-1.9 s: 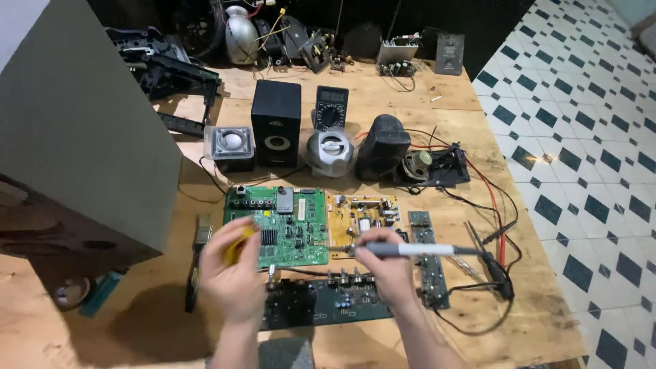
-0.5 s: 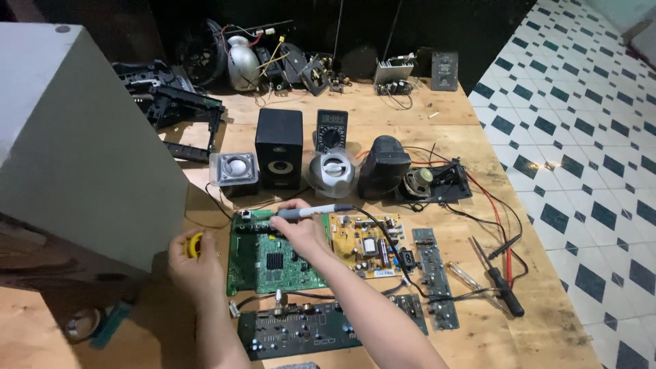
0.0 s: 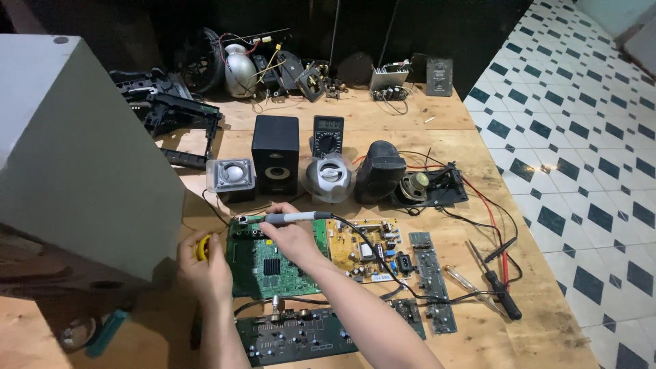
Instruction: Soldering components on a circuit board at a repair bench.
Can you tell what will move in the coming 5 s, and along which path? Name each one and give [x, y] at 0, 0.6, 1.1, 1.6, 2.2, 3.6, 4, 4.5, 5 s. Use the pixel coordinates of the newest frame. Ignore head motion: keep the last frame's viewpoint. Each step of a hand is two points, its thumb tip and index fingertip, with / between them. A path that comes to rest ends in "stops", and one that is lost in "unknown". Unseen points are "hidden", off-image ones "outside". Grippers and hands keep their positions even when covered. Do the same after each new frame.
grey and white soldering iron: [288, 217] [288, 222] [282, 238] [288, 235] [292, 236] [299, 237] [307, 236] [306, 238] [313, 237]
yellow solder wire spool: [203, 248] [187, 254] [191, 255] [183, 259] [195, 257] [223, 252] [224, 251] [236, 252] [231, 252]
left hand: [212, 237]/[206, 234] [201, 242]/[191, 241] [203, 246]/[198, 244] [196, 246]/[190, 248] [206, 248]/[200, 244] [232, 246]/[230, 239] [232, 246]/[232, 239] [242, 244]/[243, 239] [239, 245]/[240, 239]
right hand: [261, 225]/[266, 217] [258, 229]/[265, 222] [256, 243]/[260, 234] [260, 240]/[265, 232] [265, 239]/[270, 231] [270, 241]/[277, 232] [279, 240]/[285, 230] [281, 238]/[285, 231] [288, 237]/[290, 230]

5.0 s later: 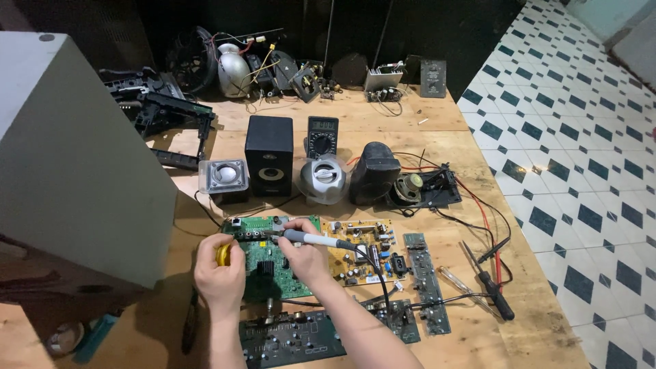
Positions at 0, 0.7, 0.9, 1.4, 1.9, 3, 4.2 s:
grey and white soldering iron: [306, 238] [308, 239] [311, 239] [278, 249] [271, 250] stops
yellow solder wire spool: [223, 254] [209, 257] [160, 265] [185, 258] stops
left hand: [232, 247]/[232, 241] [225, 247]/[221, 240] [178, 255]/[166, 251] [195, 252]/[190, 251] [201, 251]/[196, 249] [198, 256]/[195, 254] [196, 257]/[194, 254]
right hand: [281, 238]/[284, 231] [283, 241]/[286, 234] [285, 238]/[289, 234] [253, 250]/[253, 243] [246, 253]/[248, 244] [249, 261]/[246, 253] [249, 261]/[248, 253]

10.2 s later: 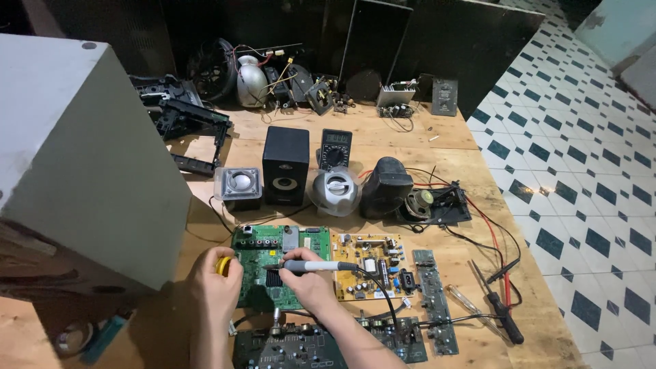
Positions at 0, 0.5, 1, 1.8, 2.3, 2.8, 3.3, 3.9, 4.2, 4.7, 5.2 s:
grey and white soldering iron: [308, 265] [308, 266] [307, 266] [311, 266] [310, 266] [312, 266] [306, 270] [302, 273] stops
right hand: [283, 271]/[283, 264] [283, 272]/[283, 264] [283, 271]/[282, 263] [287, 270]/[288, 263] [285, 271]/[286, 264] [287, 271]/[286, 265] [279, 275]/[281, 269] [277, 278]/[276, 272] stops

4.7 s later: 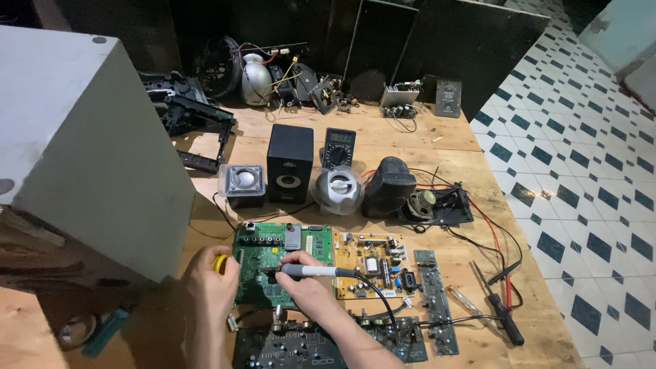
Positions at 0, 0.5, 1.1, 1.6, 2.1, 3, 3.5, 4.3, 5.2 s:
grey and white soldering iron: [304, 271] [301, 273] [290, 277] [287, 278] [284, 278] [277, 280] [277, 278] [279, 283] [280, 285]
yellow solder wire spool: [219, 263] [218, 265] [201, 269] [203, 268] [199, 268] [194, 269] [193, 268] [188, 273] [192, 274]
left hand: [228, 261]/[229, 253] [225, 262]/[227, 253] [212, 267]/[213, 264] [215, 268]/[214, 264] [210, 267]/[210, 265] [204, 266]/[204, 265] [204, 264]/[201, 260] [200, 271]/[198, 267] [203, 272]/[203, 270]
right hand: [279, 275]/[279, 269] [276, 277]/[275, 270] [264, 281]/[264, 273] [262, 283]/[260, 275] [260, 283]/[257, 274] [253, 285]/[250, 275] [252, 282]/[251, 272] [254, 288]/[251, 278] [255, 291]/[253, 285]

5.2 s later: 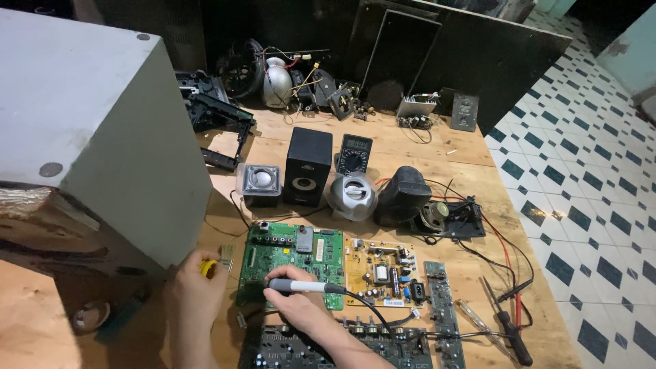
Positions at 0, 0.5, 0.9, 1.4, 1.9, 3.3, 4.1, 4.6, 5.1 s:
grey and white soldering iron: [293, 286] [298, 286] [298, 286] [299, 286] [301, 285] [291, 295] [293, 290] [319, 281] [313, 281]
yellow solder wire spool: [208, 269] [212, 266] [215, 267] [215, 267] [215, 267] [203, 274] [208, 274] [218, 271] [224, 273]
left hand: [219, 268]/[219, 266] [221, 266]/[222, 264] [227, 266]/[225, 263] [225, 266]/[225, 265] [226, 267]/[226, 265] [213, 274]/[214, 272] [218, 275]/[220, 274] [227, 276]/[229, 265] [231, 276]/[234, 271]
right hand: [269, 290]/[266, 284] [272, 289]/[270, 282] [272, 290]/[269, 282] [273, 289]/[272, 282] [274, 289]/[273, 282] [265, 303]/[262, 294] [269, 297]/[268, 293] [288, 286]/[293, 282] [283, 289]/[288, 283]

